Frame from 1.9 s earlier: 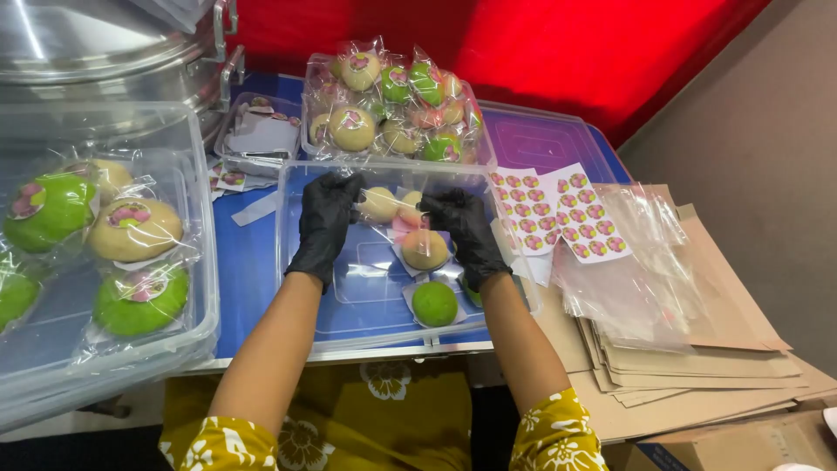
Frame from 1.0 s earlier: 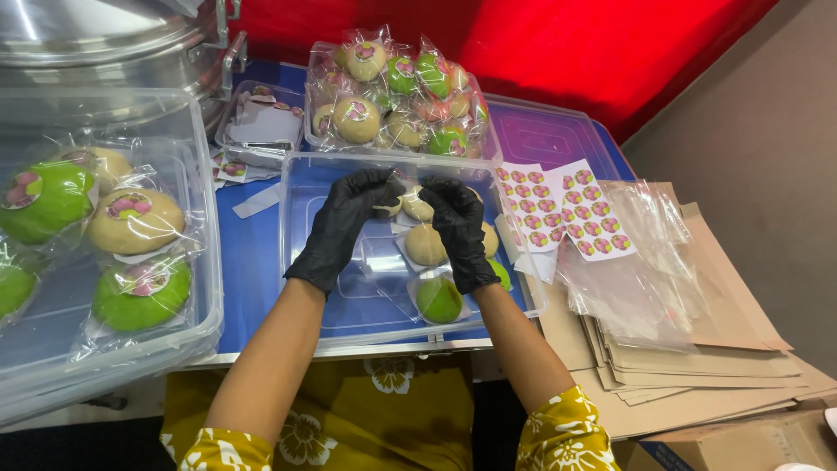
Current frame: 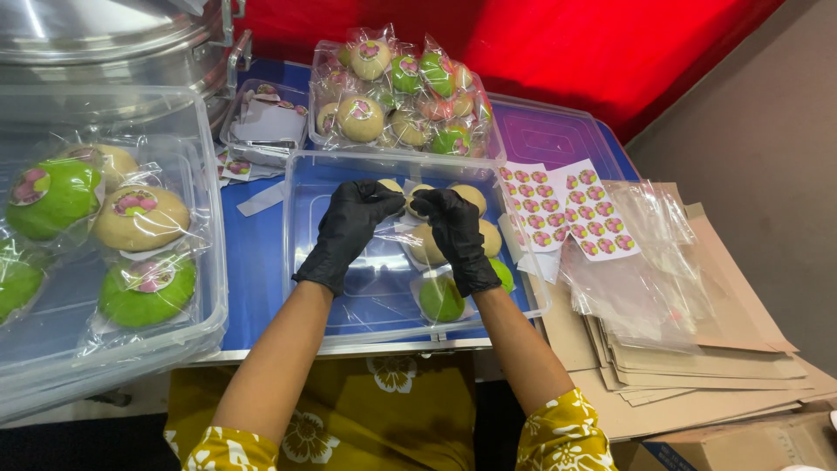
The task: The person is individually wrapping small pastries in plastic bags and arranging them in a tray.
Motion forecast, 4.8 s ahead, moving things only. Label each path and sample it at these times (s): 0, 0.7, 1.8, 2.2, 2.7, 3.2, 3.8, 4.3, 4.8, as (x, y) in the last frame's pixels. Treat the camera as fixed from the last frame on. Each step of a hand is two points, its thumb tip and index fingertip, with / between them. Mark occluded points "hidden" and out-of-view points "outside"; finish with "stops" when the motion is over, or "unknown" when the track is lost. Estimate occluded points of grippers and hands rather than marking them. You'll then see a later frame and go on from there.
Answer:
clear plastic bag: (403, 229) (406, 202) (401, 179) (391, 181) (435, 194) (388, 189) (364, 188) (343, 180) (339, 181)
beige bun on paper liner: (425, 245) (425, 245) (425, 245) (425, 245) (425, 245) (425, 245) (425, 245) (425, 245) (385, 257)
left hand: (407, 204)/(399, 198) (396, 175)/(394, 176) (388, 165)/(336, 117) (379, 171)/(358, 141) (396, 176)/(384, 161) (320, 153)/(365, 145) (295, 152)/(333, 153) (281, 163)/(320, 146) (288, 165)/(326, 144)
right hand: (413, 199)/(415, 196) (419, 201)/(428, 195) (424, 184)/(433, 174) (404, 195)/(400, 182) (482, 193)/(487, 188) (386, 206)/(377, 195) (395, 204)/(390, 184) (436, 194)/(438, 175) (402, 233)/(402, 227)

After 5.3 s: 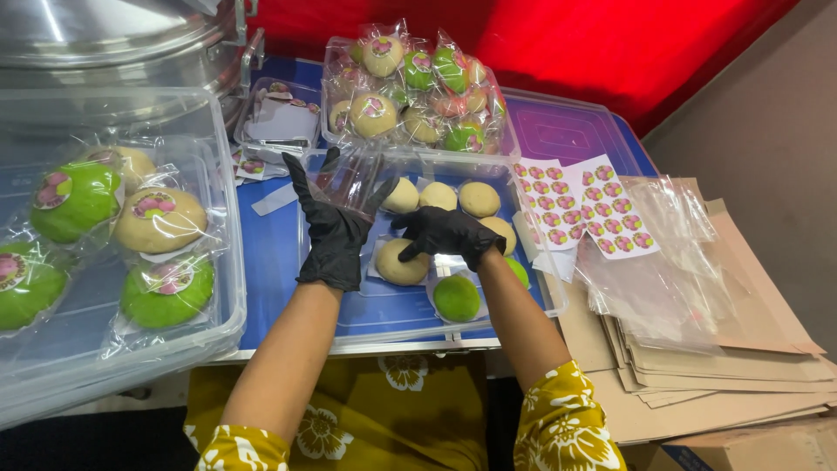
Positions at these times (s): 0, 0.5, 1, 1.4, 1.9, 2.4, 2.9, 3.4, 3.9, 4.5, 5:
clear plastic bag: (351, 182) (347, 179) (360, 174) (395, 181) (425, 186) (427, 191) (428, 207) (434, 211) (433, 202) (402, 189) (398, 186)
beige bun on paper liner: (400, 262) (405, 264) (431, 198) (442, 193) (445, 192) (441, 191) (417, 206) (410, 210) (407, 204) (374, 182) (370, 184)
left hand: (305, 159)/(343, 141) (302, 178)/(327, 143) (297, 162)/(337, 141) (356, 150)/(354, 123) (387, 174)/(378, 127) (369, 154)/(388, 137) (407, 179)/(404, 186) (441, 208)/(423, 206) (421, 197)/(408, 197) (392, 164)/(380, 170) (385, 164)/(375, 169)
right hand: (402, 257)/(393, 231) (405, 261)/(402, 237) (431, 206)/(437, 187) (441, 183)/(452, 189) (440, 179)/(452, 186) (441, 181)/(452, 183) (439, 219)/(443, 210) (443, 224)/(450, 195) (483, 196)/(469, 191) (448, 202)/(457, 190) (464, 181)/(471, 168)

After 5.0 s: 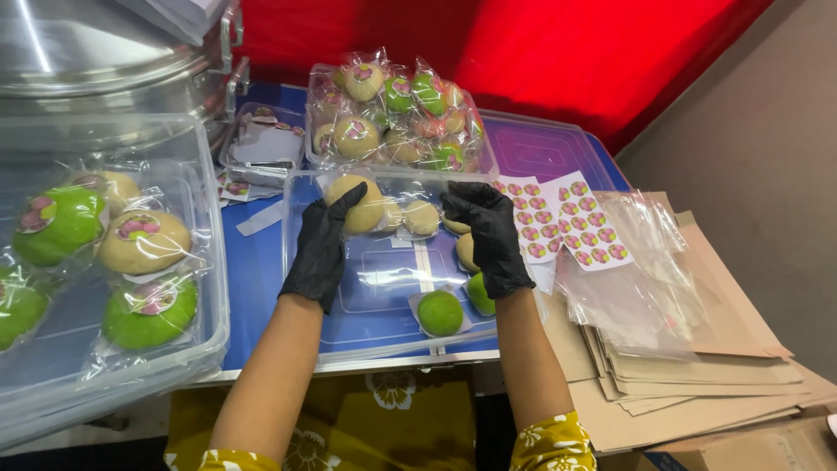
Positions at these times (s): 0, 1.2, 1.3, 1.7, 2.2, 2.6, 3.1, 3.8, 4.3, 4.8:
clear plastic bag: (382, 205) (374, 199) (374, 199) (372, 203) (387, 202) (394, 201) (411, 176) (358, 200) (370, 207) (377, 234)
beige bun on paper liner: (354, 204) (366, 198) (367, 197) (368, 203) (384, 201) (393, 200) (407, 175) (347, 197) (367, 205) (374, 233)
round pink sticker: hidden hidden hidden hidden hidden hidden (368, 164) (344, 183) (374, 195) (433, 173)
left hand: (369, 185)/(359, 190) (279, 142)/(284, 135) (278, 136)/(280, 124) (271, 132)/(268, 136) (284, 109)/(284, 122) (273, 158)/(270, 157) (374, 166)/(372, 156) (358, 182)/(351, 183) (384, 202)/(373, 197) (397, 224)/(390, 216)
right hand: (445, 200)/(452, 188) (367, 210)/(382, 187) (370, 211)/(386, 187) (376, 221)/(393, 196) (378, 218)/(399, 194) (393, 212)/(411, 190) (402, 190)/(421, 174) (411, 174)/(441, 149) (391, 191)/(395, 179) (379, 215)/(377, 202)

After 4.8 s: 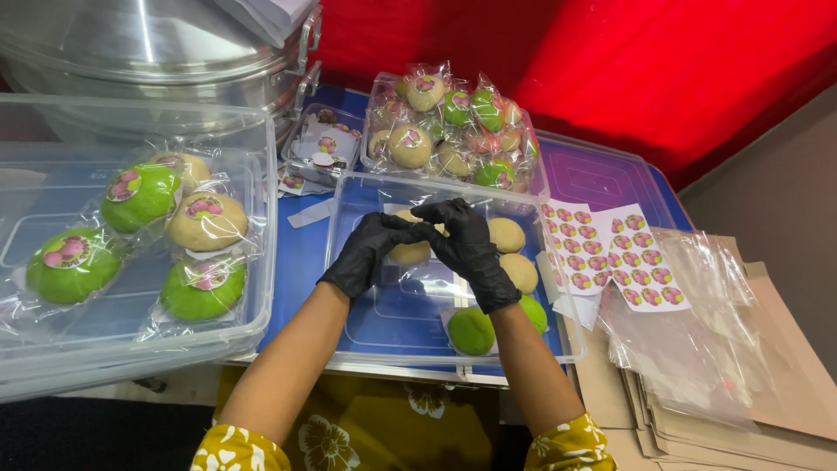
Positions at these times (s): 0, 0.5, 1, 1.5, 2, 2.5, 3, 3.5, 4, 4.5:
clear plastic bag: (411, 241) (427, 220) (437, 218) (444, 228) (443, 230) (440, 227) (419, 212) (397, 179) (433, 201) (429, 238)
beige bun on paper liner: (408, 239) (411, 216) (413, 216) (418, 228) (417, 229) (415, 226) (395, 210) (394, 190) (434, 211) (427, 249)
round pink sticker: (475, 186) (552, 167) (478, 222) (446, 225) (433, 222) (425, 220) (397, 208) (390, 191) (435, 219) (426, 255)
left hand: (432, 233)/(426, 224) (420, 215)/(419, 201) (416, 218)/(374, 151) (429, 230)/(373, 163) (429, 233)/(375, 168) (429, 225)/(379, 167) (400, 206)/(359, 177) (399, 182)/(378, 158) (415, 193)/(401, 170) (386, 240)/(413, 202)
right hand: (415, 222)/(415, 208) (559, 166)/(563, 175) (505, 218)/(501, 201) (463, 220)/(462, 213) (481, 206)/(460, 201) (472, 209)/(466, 201) (473, 201)/(477, 184) (447, 185)/(456, 158) (477, 170)/(470, 167) (464, 210)/(452, 207)

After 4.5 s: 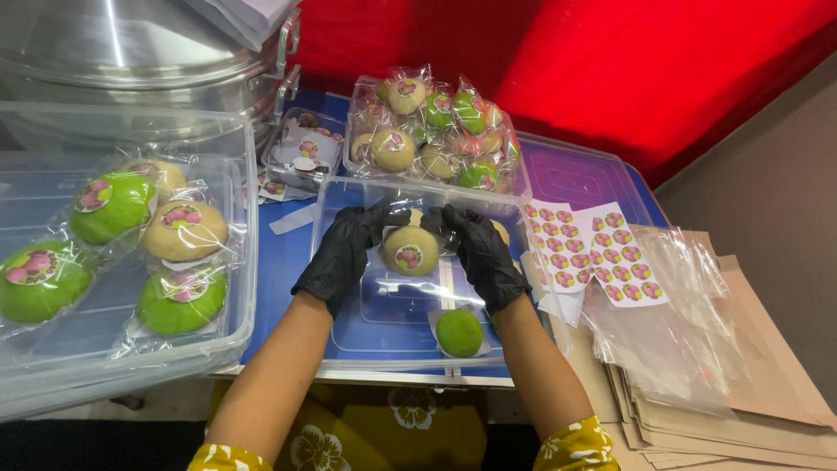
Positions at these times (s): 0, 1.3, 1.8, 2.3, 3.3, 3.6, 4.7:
clear plastic bag: (412, 241) (407, 272) (405, 273) (405, 274) stops
beige bun on paper liner: (411, 251) (407, 275) (405, 276) (405, 277) (406, 277) (405, 277) (401, 282)
left hand: (369, 243)/(395, 204) (374, 275)/(370, 273) (378, 283)/(365, 281) (369, 266)/(362, 268) (382, 268)/(369, 271) (380, 269)/(367, 270) (362, 274)/(354, 273)
right hand: (447, 212)/(435, 209) (447, 271)/(428, 274) (424, 275)/(426, 278) (427, 280)/(428, 286) (433, 285)/(440, 281) (424, 277)/(431, 282) (419, 283)/(437, 236)

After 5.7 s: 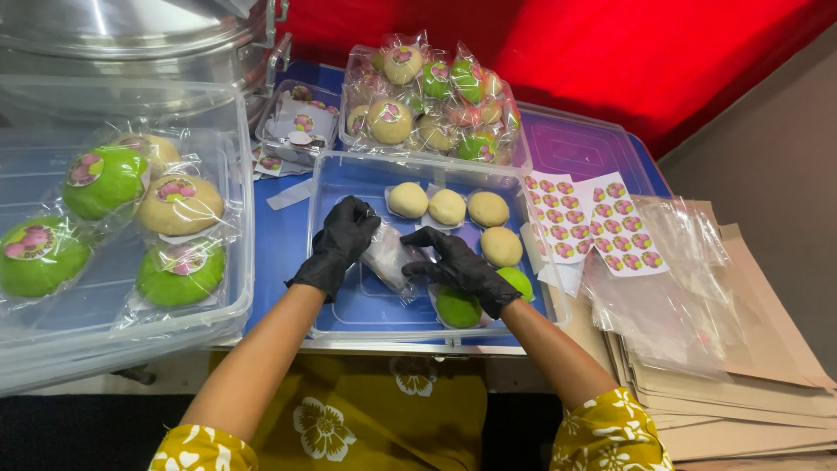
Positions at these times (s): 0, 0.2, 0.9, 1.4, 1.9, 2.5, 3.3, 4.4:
clear plastic bag: (388, 258) (392, 261) (414, 225) (390, 172) (410, 222) (407, 225) (406, 220) (398, 217)
beige bun on paper liner: (388, 258) (392, 259) (418, 231) (393, 181) (410, 229) (407, 231) (402, 225) (395, 222)
left hand: (379, 222)/(369, 215) (381, 229)/(363, 215) (392, 187)/(392, 182) (403, 170)/(393, 166) (421, 227)/(411, 169) (417, 231)/(403, 164) (426, 224)/(405, 157) (422, 218)/(385, 138)
right hand: (405, 276)/(402, 239) (404, 278)/(405, 240) (408, 232)/(412, 216) (386, 218)/(397, 189) (441, 176)/(440, 174) (429, 189)/(430, 191) (440, 195)/(440, 186) (434, 192)/(437, 190)

